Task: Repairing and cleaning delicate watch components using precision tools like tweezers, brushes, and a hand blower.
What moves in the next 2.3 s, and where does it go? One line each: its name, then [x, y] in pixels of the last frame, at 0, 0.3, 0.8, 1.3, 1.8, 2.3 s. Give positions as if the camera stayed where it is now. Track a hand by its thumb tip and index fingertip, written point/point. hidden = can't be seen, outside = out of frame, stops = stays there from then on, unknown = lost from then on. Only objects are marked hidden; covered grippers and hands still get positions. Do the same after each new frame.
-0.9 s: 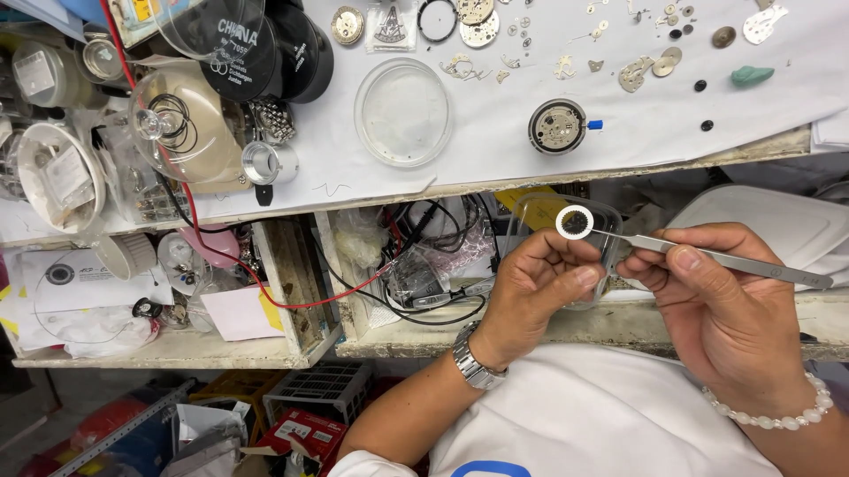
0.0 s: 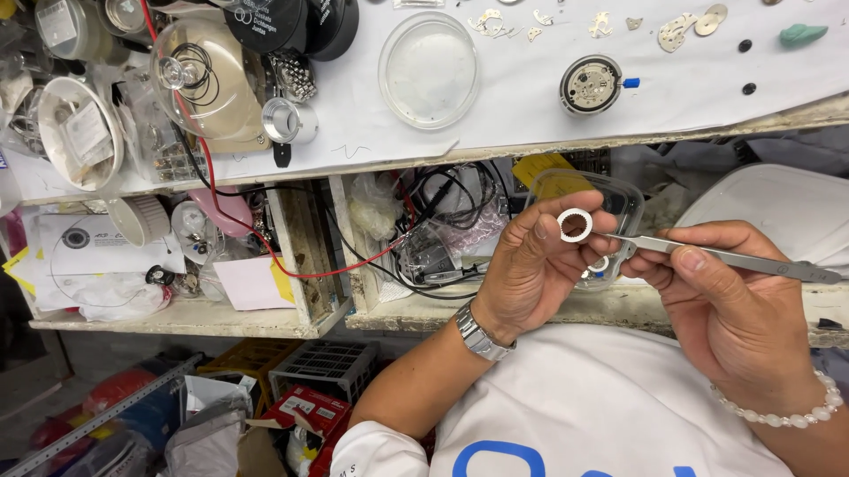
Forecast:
metal tweezers: [734, 260] [732, 260] [732, 260] [708, 248] stops
left hand: [548, 224]/[595, 199] [548, 225]/[597, 202] [536, 228]/[603, 189] [517, 217]/[611, 184] [519, 217]/[616, 185] [521, 220]/[619, 188]

